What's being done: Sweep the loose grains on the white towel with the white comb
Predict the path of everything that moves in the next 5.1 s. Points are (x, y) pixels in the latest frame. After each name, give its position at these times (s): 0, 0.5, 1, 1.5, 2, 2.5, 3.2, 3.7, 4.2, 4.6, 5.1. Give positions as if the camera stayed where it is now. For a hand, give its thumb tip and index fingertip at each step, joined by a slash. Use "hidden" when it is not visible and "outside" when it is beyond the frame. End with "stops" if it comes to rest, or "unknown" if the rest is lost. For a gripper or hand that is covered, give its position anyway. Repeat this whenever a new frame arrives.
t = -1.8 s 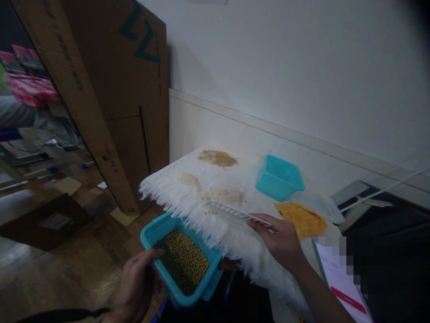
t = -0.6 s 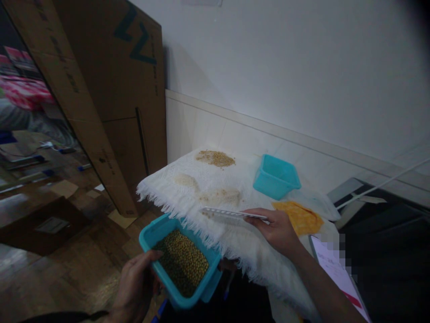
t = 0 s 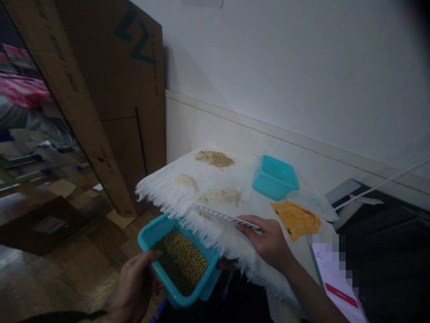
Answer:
white plastic comb: (227, 221) (221, 238) (264, 198) (251, 197) (251, 199) (261, 208) (247, 205) (248, 210) (243, 216) (240, 217) (241, 222)
teal tub of yellow and green beans: (179, 259) (181, 259) (181, 260) (180, 259) (180, 259) (183, 262) (184, 263) stops
right hand: (237, 223)/(230, 221) (236, 241)/(222, 238) (271, 202)/(269, 203) (260, 201)/(255, 201) (260, 204)/(256, 203) (271, 214)/(267, 213) (256, 209)/(252, 210) (260, 214)/(255, 212) (256, 219)/(251, 218) (253, 219)/(246, 219) (254, 223)/(247, 223)

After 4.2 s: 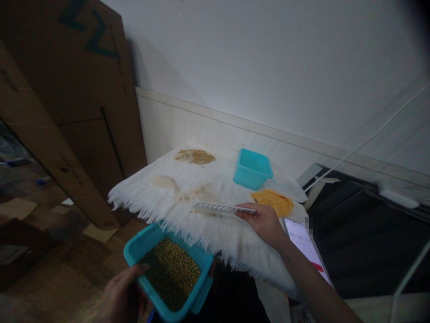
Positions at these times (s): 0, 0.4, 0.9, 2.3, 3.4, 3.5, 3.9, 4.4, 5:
white plastic comb: (223, 211) (220, 213) (220, 217) (250, 220) (254, 228) (252, 230) (253, 240) (250, 238) (201, 205)
teal tub of yellow and green beans: (169, 270) (169, 271) (170, 270) (179, 278) (187, 285) (187, 285) (188, 284) (187, 283) (184, 281)
left hand: (150, 261)/(143, 289) (148, 261)/(143, 289) (148, 262)/(142, 290) (157, 265)/(152, 291) (167, 271)/(161, 301) (168, 270)/(162, 300) (168, 273)/(162, 299) (166, 271)/(161, 300) (163, 268)/(157, 297)
right hand: (235, 212)/(230, 211) (232, 213)/(226, 213) (232, 216)/(226, 217) (261, 223)/(258, 223) (265, 230)/(261, 232) (263, 230)/(260, 233) (265, 239)/(257, 242) (265, 238)/(257, 241) (211, 208)/(210, 213)

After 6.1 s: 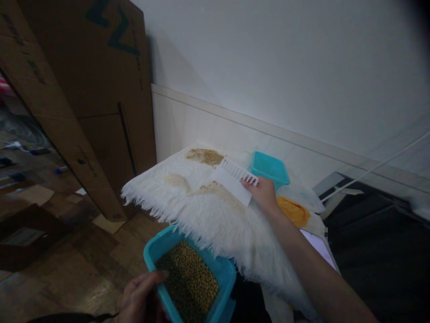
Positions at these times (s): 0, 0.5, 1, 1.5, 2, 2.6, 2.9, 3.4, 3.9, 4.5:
white plastic comb: (234, 179) (229, 174) (222, 177) (225, 184) (222, 187) (228, 190) (228, 191) (229, 195) (234, 199) (239, 203)
right hand: (240, 180)/(243, 182) (233, 174)/(236, 174) (229, 178)/(231, 177) (233, 182)/(236, 181) (228, 187)/(229, 186) (235, 190)/(236, 190) (237, 192)/(237, 192) (240, 196)/(239, 196) (244, 201)/(243, 201) (247, 205)/(246, 205)

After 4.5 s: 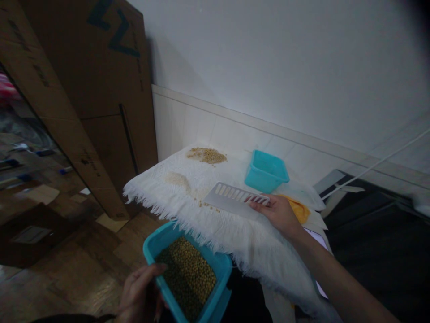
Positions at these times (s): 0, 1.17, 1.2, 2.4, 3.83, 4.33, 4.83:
white plastic comb: (237, 201) (246, 209) (246, 210) (238, 217) (235, 216) (229, 217) (250, 208)
teal tub of yellow and green beans: (187, 272) (186, 272) (186, 272) (183, 268) (180, 266) (178, 265) (176, 265)
left hand: (167, 262)/(161, 288) (166, 260)/(160, 283) (166, 260)/(160, 283) (162, 258)/(157, 281) (160, 255)/(154, 280) stops
right hand: (245, 203)/(245, 203) (258, 210)/(254, 207) (257, 210)/(254, 208) (247, 214)/(248, 212) (245, 214)/(245, 212) (240, 214)/(239, 210) (259, 209)/(259, 204)

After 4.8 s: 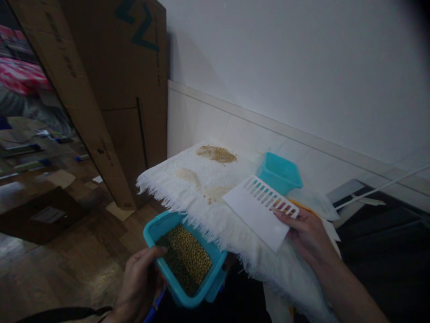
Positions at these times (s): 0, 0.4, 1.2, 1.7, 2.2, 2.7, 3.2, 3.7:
white plastic comb: (261, 210) (248, 209) (241, 208) (236, 202) (230, 201) (228, 199) (222, 209) (231, 211)
teal tub of yellow and green beans: (185, 257) (185, 256) (184, 256) (183, 255) (177, 248) stops
left hand: (169, 246)/(162, 268) (167, 244)/(162, 268) (166, 244)/(160, 269) (165, 243)/(159, 267) (160, 239)/(155, 263) stops
right hand: (271, 212)/(270, 207) (257, 208)/(259, 205) (249, 208)/(250, 204) (243, 202)/(245, 197) (236, 200)/(238, 198) (236, 199)/(238, 196) (230, 208)/(232, 205) (243, 212)/(243, 208)

